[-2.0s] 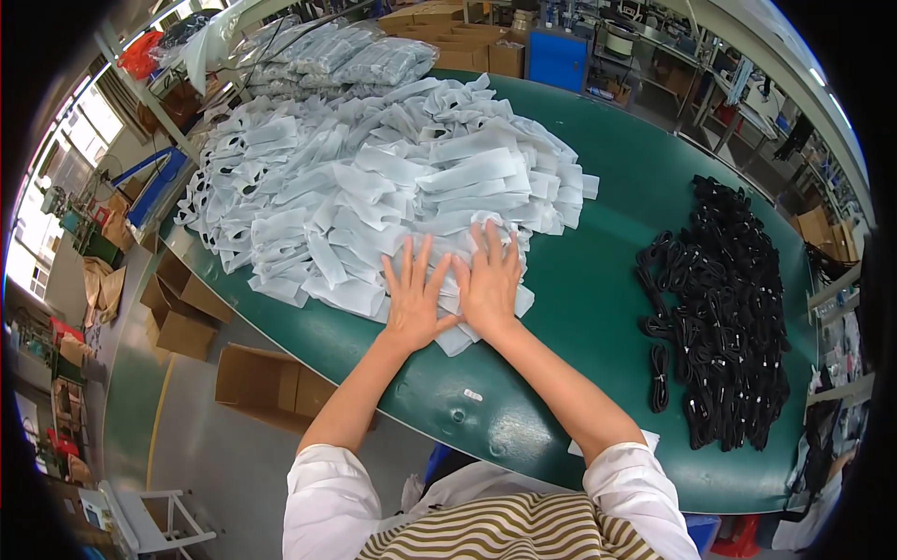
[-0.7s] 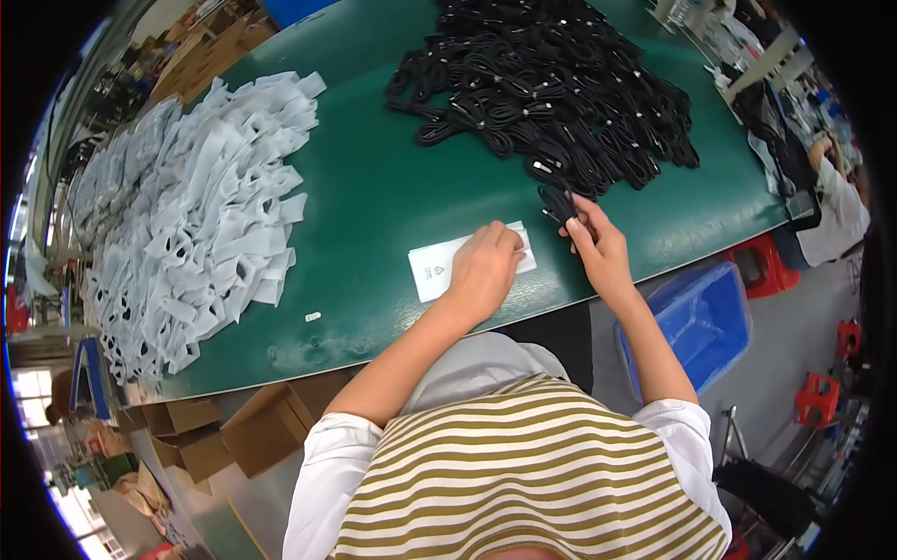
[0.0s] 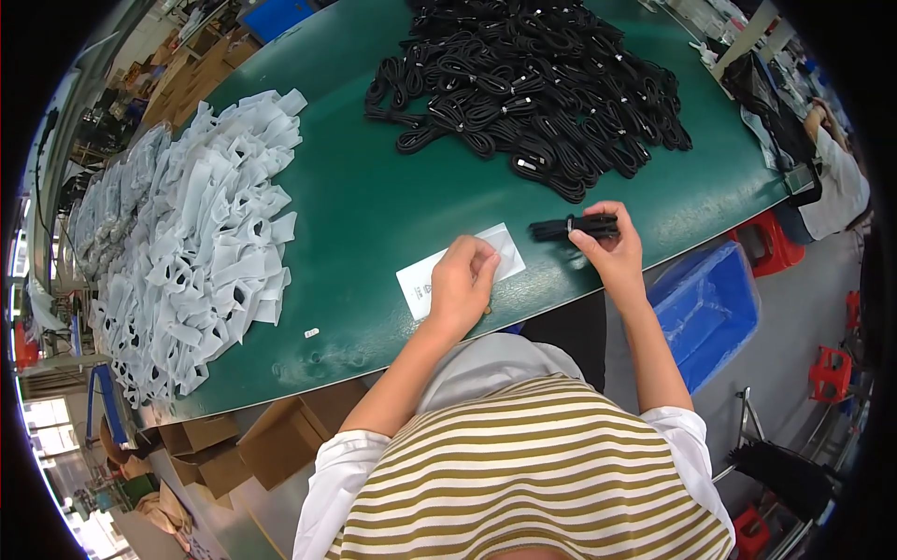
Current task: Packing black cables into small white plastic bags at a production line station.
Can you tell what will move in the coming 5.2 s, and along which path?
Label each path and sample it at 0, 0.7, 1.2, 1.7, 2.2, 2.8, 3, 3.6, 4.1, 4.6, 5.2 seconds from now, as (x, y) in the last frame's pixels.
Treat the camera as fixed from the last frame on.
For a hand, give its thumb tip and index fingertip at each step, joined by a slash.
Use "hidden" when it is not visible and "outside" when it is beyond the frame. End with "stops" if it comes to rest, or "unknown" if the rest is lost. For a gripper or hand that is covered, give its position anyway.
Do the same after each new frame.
coiled black cable: (572, 227) (530, 268) (508, 260) (518, 255) (514, 270) (504, 280) (492, 289) (477, 297) (484, 293) hidden hidden
small white plastic bag: (446, 273) (437, 274) (423, 260) (415, 280) (416, 268) (420, 274) (414, 280) (393, 282) (400, 293) (416, 302) (425, 284)
left hand: (495, 259)/(488, 259) (485, 265)/(482, 264) (450, 258)/(446, 254) (466, 264)/(463, 263) (466, 266)/(464, 265) (462, 292)/(459, 287) (450, 295)/(447, 292) (446, 290)/(441, 287) (458, 295)/(450, 289) (457, 285)/(453, 285) (370, 235)/(383, 241)
right hand: (578, 232)/(588, 210) (557, 258)/(555, 264) (544, 262)/(540, 256) (561, 258)/(555, 270) (539, 276)/(548, 267) (534, 264)/(527, 279) (524, 269)/(515, 290) (506, 292)/(504, 300) (494, 288)/(502, 289) (473, 311)/(460, 299) (473, 227)/(471, 215)

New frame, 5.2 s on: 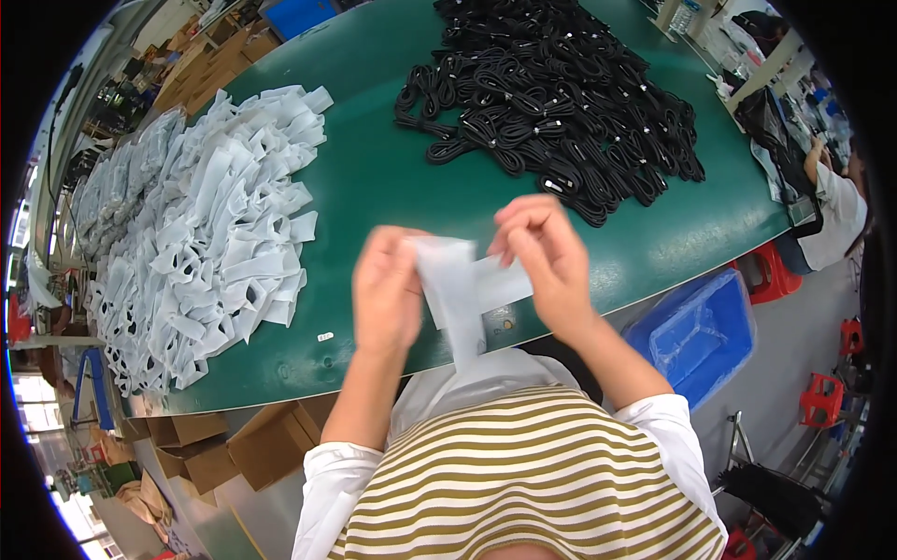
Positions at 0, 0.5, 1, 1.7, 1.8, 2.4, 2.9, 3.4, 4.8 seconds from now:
coiled black cable: (572, 196) (569, 193) (559, 247) (522, 273) hidden hidden hidden hidden hidden
coiled black cable: hidden hidden hidden hidden hidden (553, 195) (619, 258) (572, 271) (482, 276)
small white plastic bag: (453, 294) (344, 238) stops
small white plastic bag: (498, 283) (498, 283) (474, 283) (484, 278) (479, 288) (359, 261) stops
small white plastic bag: hidden hidden hidden hidden hidden (503, 281) (472, 289) (468, 289) (478, 318)
left hand: (403, 241)/(415, 248) (477, 258)/(471, 245) (521, 273)/(515, 267) (497, 277)/(491, 277) (471, 267)/(465, 267) (481, 268)/(477, 249) (525, 277)/(518, 272) (517, 274)/(511, 271) (467, 257)/(486, 262)
right hand: (507, 242)/(507, 230) (582, 215)/(587, 197) (579, 262)/(585, 253) (532, 287)/(523, 261) (513, 289)/(502, 260) (567, 211)/(574, 199) (600, 267)/(616, 249) (588, 286)/(589, 265) (496, 296)/(493, 279)

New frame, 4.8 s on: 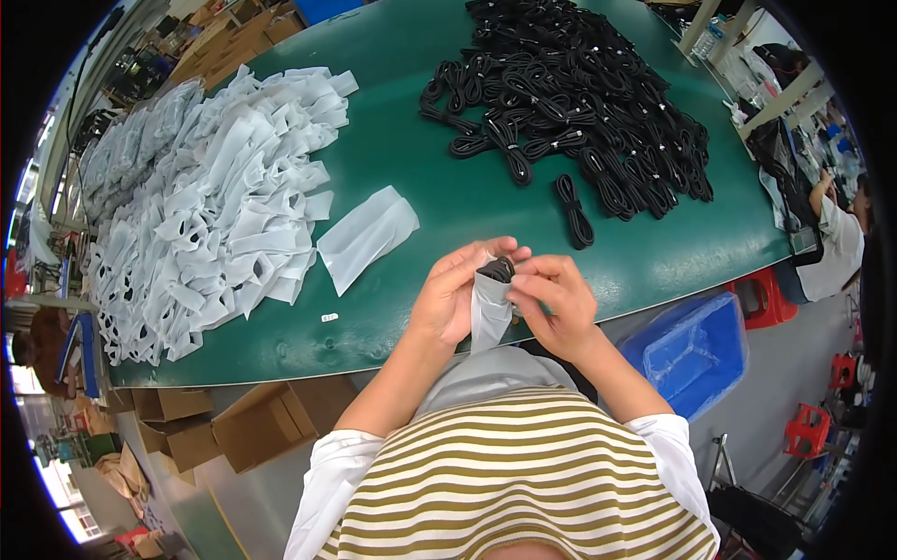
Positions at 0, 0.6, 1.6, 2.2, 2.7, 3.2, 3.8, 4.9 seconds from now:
small white plastic bag: (489, 311) (492, 311) (362, 209) stops
white wrapped pack of bags: hidden hidden hidden (497, 76) (471, 290) (481, 297) (474, 282) (458, 255)
left hand: (483, 251)/(501, 257) (485, 270)/(503, 269) (454, 278)/(438, 222) (408, 185)/(472, 135) (427, 245)/(505, 240) (496, 274)/(490, 223) (494, 307)/(492, 234) (457, 265)/(427, 219)
right hand: (507, 292)/(508, 274) (513, 269)/(523, 273) unknown

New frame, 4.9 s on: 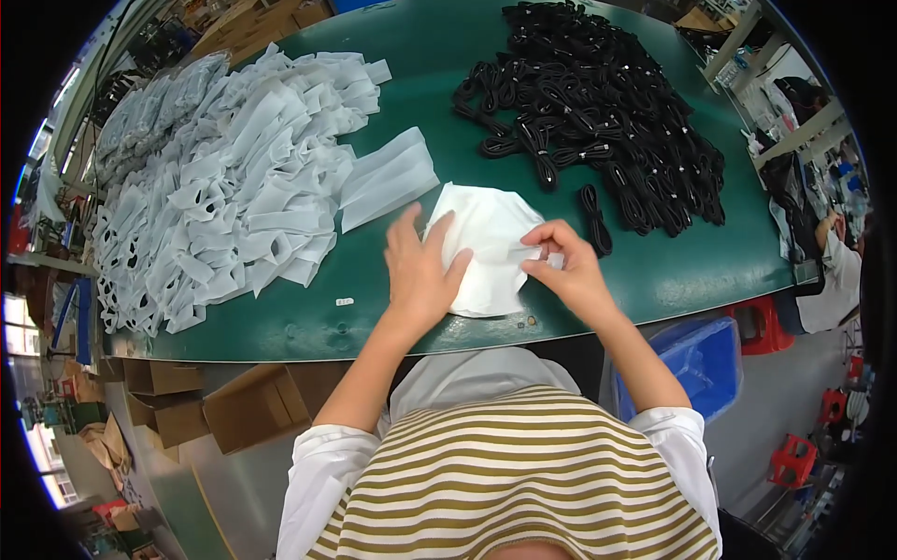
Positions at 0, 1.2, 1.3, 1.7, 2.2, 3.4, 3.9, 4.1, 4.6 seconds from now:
white wrapped pack of bags: (485, 249) (505, 254) (505, 255) (503, 257) (510, 268) (463, 241) (476, 240) (466, 241) outside
stack of white plastic bags: hidden hidden hidden hidden hidden (552, 261) (388, 271) (413, 276) (413, 281)
left hand: (478, 260)/(452, 213) (473, 242)/(447, 217) (488, 254)/(459, 218) (466, 249)/(446, 221) (467, 259)/(483, 252) (504, 283)/(490, 237) (390, 279)/(379, 255) (408, 280)/(395, 254) (409, 289)/(397, 259)
right hand: (528, 270)/(530, 247) (511, 231)/(503, 220) (508, 233)/(502, 221) (492, 254)/(481, 216) (521, 250)/(506, 225) (575, 258)/(559, 209) (482, 255)/(522, 214) (462, 258)/(490, 236) unknown

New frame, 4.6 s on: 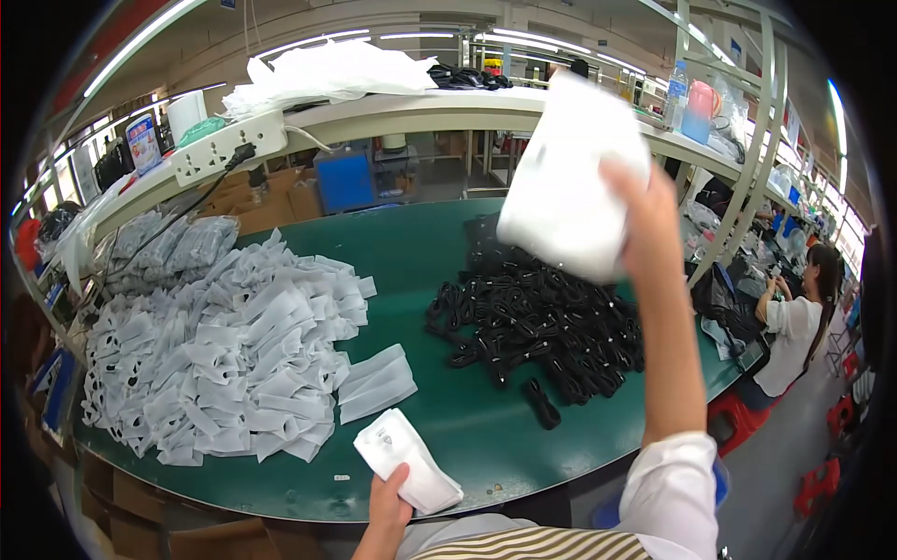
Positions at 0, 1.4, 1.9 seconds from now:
stack of white plastic bags: (406, 461) (424, 422) (437, 447)
left hand: (404, 466)/(392, 443) (431, 430)/(417, 409) (384, 456)/(382, 423)
right hand: (605, 164)/(597, 150) (464, 449)/(452, 409) (481, 452)/(455, 442)

